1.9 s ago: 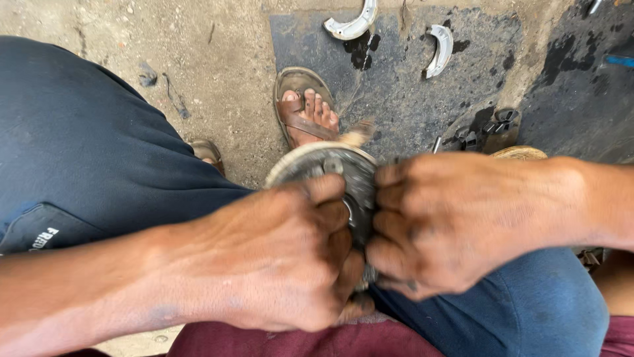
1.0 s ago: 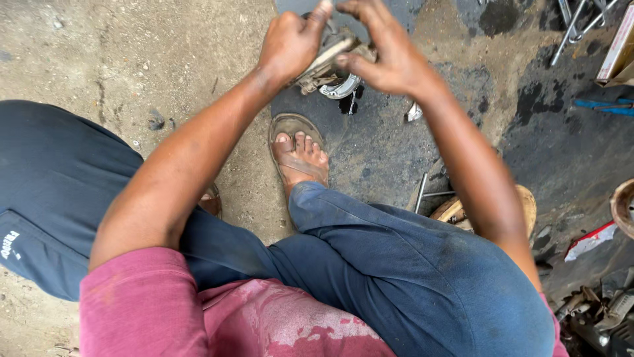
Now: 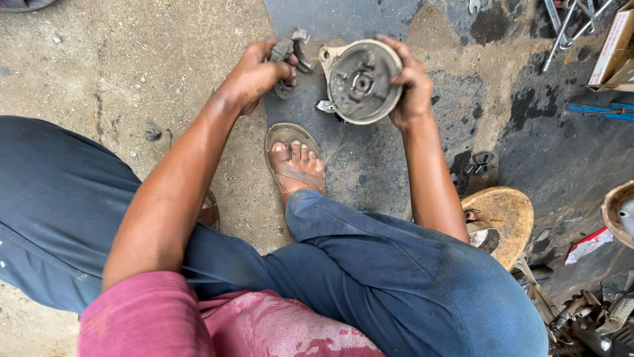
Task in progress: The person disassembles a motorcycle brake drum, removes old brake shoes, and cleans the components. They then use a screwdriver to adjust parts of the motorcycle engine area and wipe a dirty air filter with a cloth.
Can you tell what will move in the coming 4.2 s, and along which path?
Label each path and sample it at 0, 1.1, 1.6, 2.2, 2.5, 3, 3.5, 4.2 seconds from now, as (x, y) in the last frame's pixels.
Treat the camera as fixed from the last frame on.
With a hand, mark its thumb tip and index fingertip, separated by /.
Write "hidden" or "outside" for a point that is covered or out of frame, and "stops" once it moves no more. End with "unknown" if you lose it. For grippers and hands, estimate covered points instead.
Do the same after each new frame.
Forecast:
round brake backing plate with lever: (363, 82) (411, 18) stops
worn dark grey brake shoe: (280, 61) (249, 71) (265, 68) (298, 78) (307, 82) stops
worn dark grey brake shoe: (300, 50) (284, 75) (279, 41) (337, 69) stops
small brake return spring: hidden hidden (291, 42) (310, 42) (321, 41) (333, 34) (339, 20) (339, 26)
left hand: (289, 70)/(289, 46) (249, 51)/(262, 33) (251, 41)/(278, 36) (292, 46)/(282, 11) (311, 49)/(311, 29) (326, 41)/(317, 35) (323, 29)/(322, 16) (326, 33)/(322, 24)
right hand: (396, 79)/(380, 41) (295, 54)/(293, 41) (292, 58)/(289, 33) (318, 53)/(317, 41) (330, 48)/(333, 37) (338, 40)/(345, 32) (353, 28)/(357, 14) (343, 36)/(346, 23)

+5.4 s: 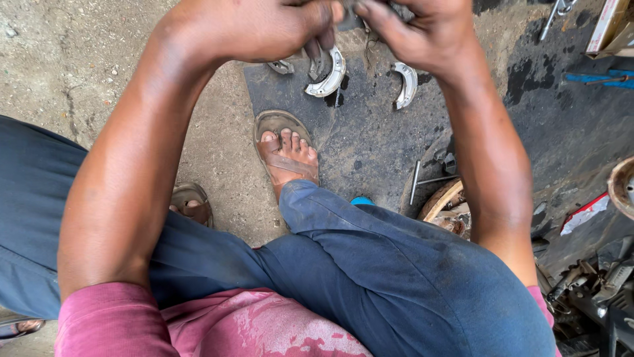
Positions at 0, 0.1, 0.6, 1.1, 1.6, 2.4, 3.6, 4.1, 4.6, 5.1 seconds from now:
worn dark grey brake shoe: (280, 66) (280, 66) (280, 66) (280, 66) (280, 66) (280, 66) (280, 33) (309, 21) (308, 27) (308, 27)
worn dark grey brake shoe: (318, 65) (318, 65) (318, 65) (318, 65) (318, 65) (318, 65) (306, 16) (339, 3) (345, 16) (345, 16)
bright silver brake shoe: (332, 79) (332, 79) (332, 79) (332, 79) (346, 55) (508, 207) (237, 72) outside (443, 19) (392, 58)
bright silver brake shoe: (408, 83) (408, 83) (408, 83) (402, 83) (403, 71) (381, 71) (390, 68) stops

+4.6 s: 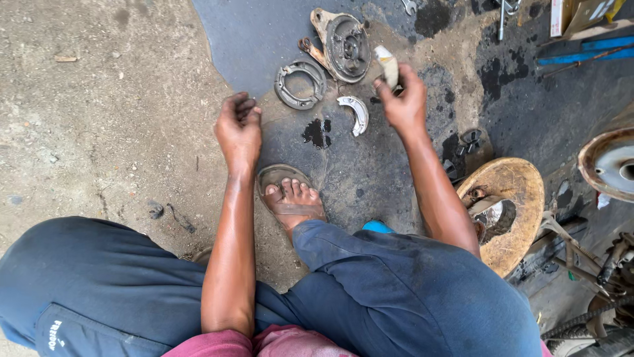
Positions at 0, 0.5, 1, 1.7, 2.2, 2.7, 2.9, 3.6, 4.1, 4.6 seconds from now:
round brake backing plate with lever: (347, 48) (347, 48) (347, 48) (347, 48) (347, 48) (347, 39) (383, 33) (436, 40) stops
bright silver brake shoe: (387, 66) (358, 100) (376, 106) (376, 104) (393, 109) (417, 116) (417, 116) (383, 99) (400, 104) (451, 109)
bright silver brake shoe: (358, 112) (358, 112) (358, 112) (362, 109) (360, 103) (360, 103) (360, 103) (362, 101) (391, 87) (443, 92)
left hand: (255, 111)/(247, 96) (267, 112)/(262, 104) (277, 117)/(272, 112) (276, 118)/(271, 113) (280, 117)/(274, 111) (271, 116)/(266, 110) (271, 116)/(266, 110) (280, 114)/(273, 108) (268, 117)/(262, 112) (268, 117)/(262, 112)
right hand: (376, 83)/(384, 70) (353, 116)/(364, 94) (372, 99)/(376, 85) (359, 118)/(376, 90) (346, 92)/(370, 52) (338, 65)/(341, 41) (372, 56)/(379, 37) (353, 118)/(373, 85) (388, 103)/(405, 91) (387, 79)/(418, 55)

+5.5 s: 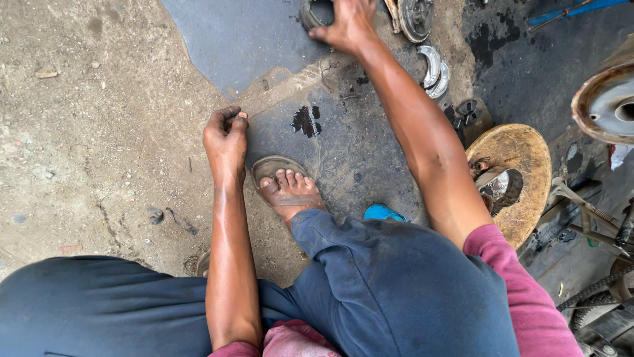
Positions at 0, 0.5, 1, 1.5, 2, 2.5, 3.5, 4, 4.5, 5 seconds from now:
worn dark grey brake shoe: (327, 3) (343, 3) stops
small brake return spring: (350, 96) (352, 105) (389, 65) (389, 65) (389, 65) (389, 65) (389, 65) hidden hidden hidden
blue oil can: (381, 213) (381, 213) (381, 213) (381, 213) (381, 213) (382, 223) (394, 183) stops
tan basin holding metal parts: (500, 184) (500, 184) (500, 184) (500, 184) (500, 184) (500, 184) (469, 198) (491, 175) (512, 177) (517, 192)
left hand: (241, 115)/(238, 110) (183, 104)/(181, 91) unknown
right hand: (310, 37)/outside (357, 108)/(356, 105) (380, 83)/(380, 81) (542, 267)/(456, 240) (438, 258)/(445, 260) (376, 243)/(394, 231) (424, 231)/(428, 257) (451, 204)/(452, 207) (471, 195)/(466, 208) outside

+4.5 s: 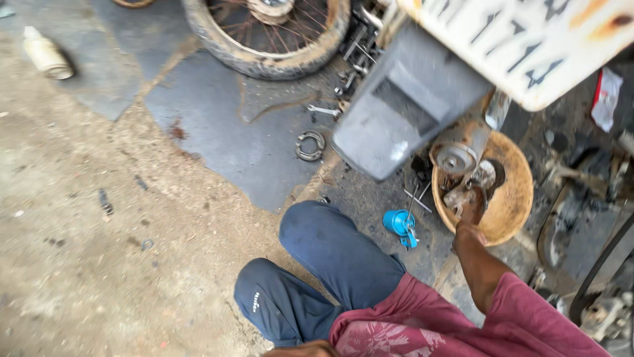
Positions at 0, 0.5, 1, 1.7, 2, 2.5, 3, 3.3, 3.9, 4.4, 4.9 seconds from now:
tan basin holding metal parts: (482, 186) (494, 194) stops
right hand: (449, 213)/(454, 222) (514, 237)/(523, 233) (609, 202)/(589, 212) outside outside outside outside outside outside outside outside

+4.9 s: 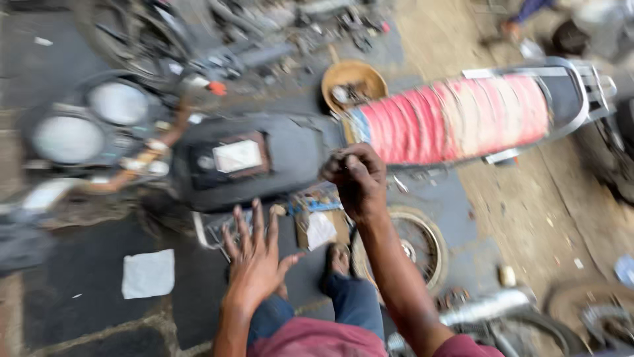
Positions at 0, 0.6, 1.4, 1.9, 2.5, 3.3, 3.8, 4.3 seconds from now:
small motorcycle key: (337, 164) (344, 210) (330, 191) (328, 188) (327, 186) (330, 190) hidden hidden
grey motorcycle side cover: (354, 179) (354, 179) (354, 179) (354, 179) (354, 179) (333, 185) (331, 201) (353, 208)
left hand: (295, 258)/(271, 209) (327, 236)/(326, 203) (328, 183)/(330, 177) (325, 180)/(327, 175) (315, 180)/(303, 169) (318, 182)/(303, 169) (310, 177)/(302, 172) (323, 210)/(308, 198)
right hand: (347, 164)/(341, 157) (341, 208)/(345, 206) (329, 192)/(333, 190) (327, 189)/(331, 187) (327, 185)/(328, 182) (333, 189)/(330, 189) unknown

